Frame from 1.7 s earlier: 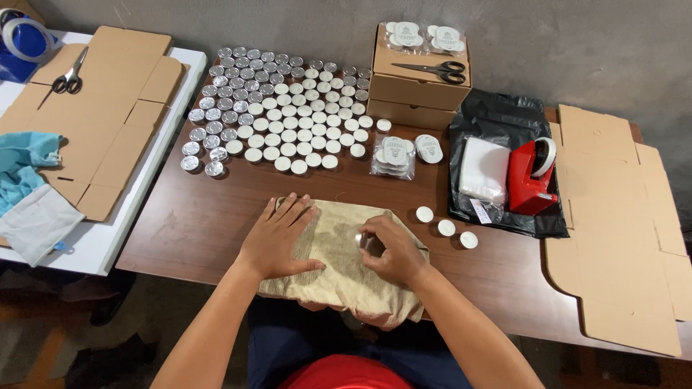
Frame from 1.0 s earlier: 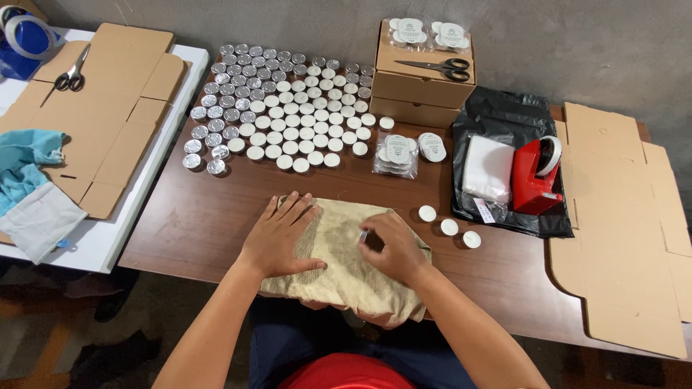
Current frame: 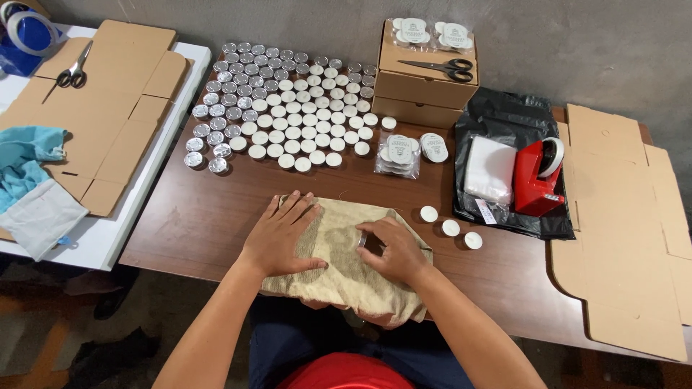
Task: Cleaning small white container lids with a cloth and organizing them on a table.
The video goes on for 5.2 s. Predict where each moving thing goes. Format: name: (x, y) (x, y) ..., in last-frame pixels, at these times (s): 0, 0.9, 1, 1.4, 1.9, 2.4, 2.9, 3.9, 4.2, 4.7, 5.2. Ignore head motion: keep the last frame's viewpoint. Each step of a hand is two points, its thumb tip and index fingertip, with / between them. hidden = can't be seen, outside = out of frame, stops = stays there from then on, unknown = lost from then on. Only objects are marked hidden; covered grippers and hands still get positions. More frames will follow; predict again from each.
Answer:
right hand: (358, 250)/(358, 230) (359, 247)/(358, 229) (353, 259)/(348, 241) (356, 254)/(355, 231) (358, 246)/(357, 228) (357, 247)/(357, 231) (353, 255)/(355, 237) (357, 246)/(362, 228) (357, 246)/(359, 229) (358, 244)/(359, 227) (355, 252)/(358, 234)

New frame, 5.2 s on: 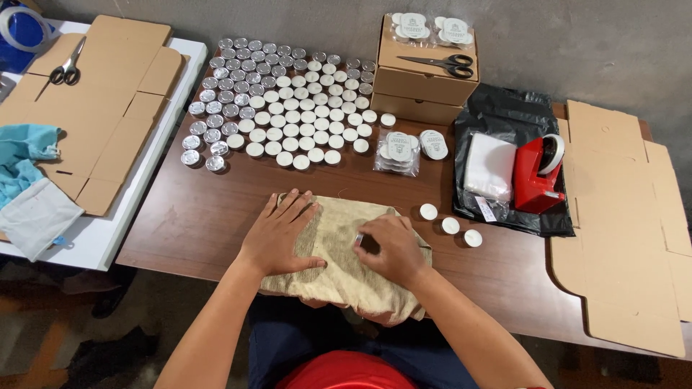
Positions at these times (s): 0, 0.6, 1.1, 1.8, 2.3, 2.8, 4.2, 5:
right hand: (354, 250)/(357, 232) (351, 263)/(353, 244) (354, 242)/(353, 232) (353, 249)/(357, 233) (356, 247)/(359, 230) (361, 238)/(367, 225) (350, 264)/(353, 245) (359, 241)/(360, 223)

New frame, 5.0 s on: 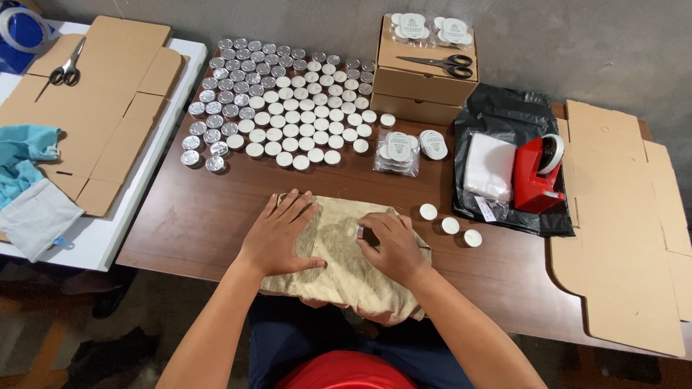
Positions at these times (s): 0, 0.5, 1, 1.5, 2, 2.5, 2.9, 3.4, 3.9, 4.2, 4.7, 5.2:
white tealight candle in a metal cup: (360, 231) (359, 248) (363, 242) (358, 245) (361, 234) (361, 239) (362, 232) (360, 240) (363, 238) (365, 237) stops
right hand: (359, 241)/(359, 223) (354, 262)/(356, 243) (359, 254)/(365, 234) (356, 256)/(358, 239) (361, 242)/(359, 227) (355, 251)/(352, 225) (364, 245)/(357, 223) (360, 253)/(353, 229) (363, 256)/(353, 223) (364, 251)/(357, 223) (363, 253)/(356, 219) (361, 244)/(363, 216)

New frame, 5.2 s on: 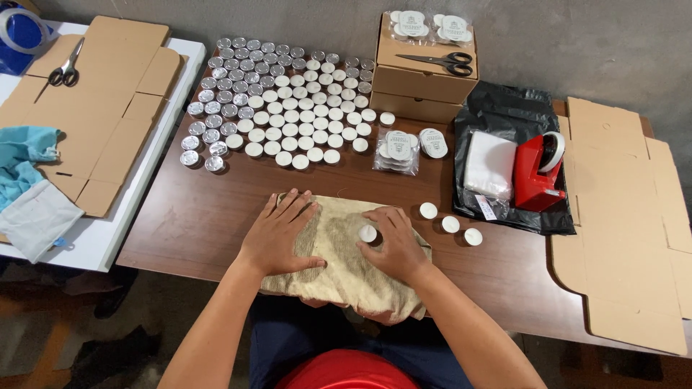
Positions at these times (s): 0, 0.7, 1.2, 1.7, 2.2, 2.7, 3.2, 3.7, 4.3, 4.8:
white tealight candle in a metal cup: (368, 233) (368, 234) (360, 242) (367, 230) (359, 243) (369, 227) (367, 227) (361, 246) (374, 222) (376, 222)
right hand: (361, 244)/(362, 216) (370, 250)/(358, 223) (361, 255)/(356, 231) (364, 243)/(363, 217) (363, 254)/(355, 232) (369, 239)/(368, 216) (363, 238)/(367, 216) (357, 258)/(355, 231) (367, 232)/(373, 205) (367, 230)/(374, 209)

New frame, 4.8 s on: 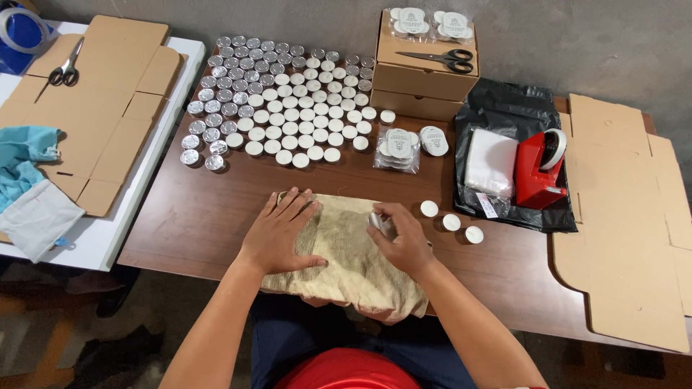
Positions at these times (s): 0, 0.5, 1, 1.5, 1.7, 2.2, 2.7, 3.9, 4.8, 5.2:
white tealight candle in a metal cup: (377, 221) (380, 227) (365, 239) (361, 246) (377, 230) (372, 231) (368, 232) (369, 228) (359, 243) (361, 242)
right hand: (369, 229)/(375, 208) (383, 231)/(374, 219) (359, 239)/(354, 235) (354, 252)/(354, 243) (371, 237)/(370, 227) (373, 241)/(358, 237) (363, 241)/(361, 221) (361, 237)/(368, 221) (353, 255)/(358, 236) (354, 253)/(358, 234)

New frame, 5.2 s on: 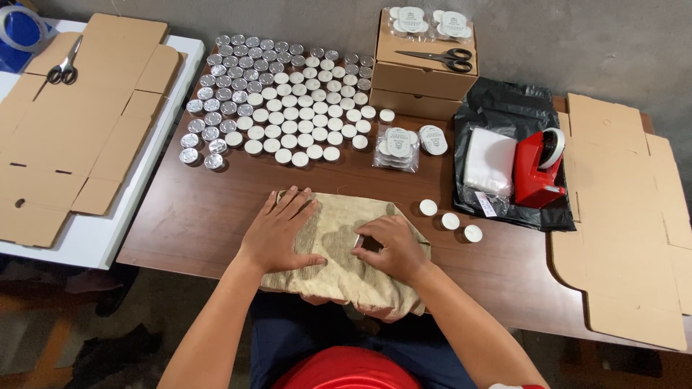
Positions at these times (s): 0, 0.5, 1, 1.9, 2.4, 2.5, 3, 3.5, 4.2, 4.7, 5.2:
white tealight candle in a metal cup: (359, 241) (362, 236) (374, 220) (356, 246) (358, 245) (367, 230) (371, 231) (371, 227) (369, 227) (361, 240) (361, 241)
right hand: (353, 251)/(356, 232) (354, 245)/(358, 228) (369, 228)/(376, 213) (350, 255)/(350, 239) (352, 257)/(353, 237) (359, 242)/(364, 224) (371, 239)/(369, 222) (369, 237)/(373, 221) (362, 236)/(365, 220) (358, 247)/(355, 233) (356, 253)/(357, 235)

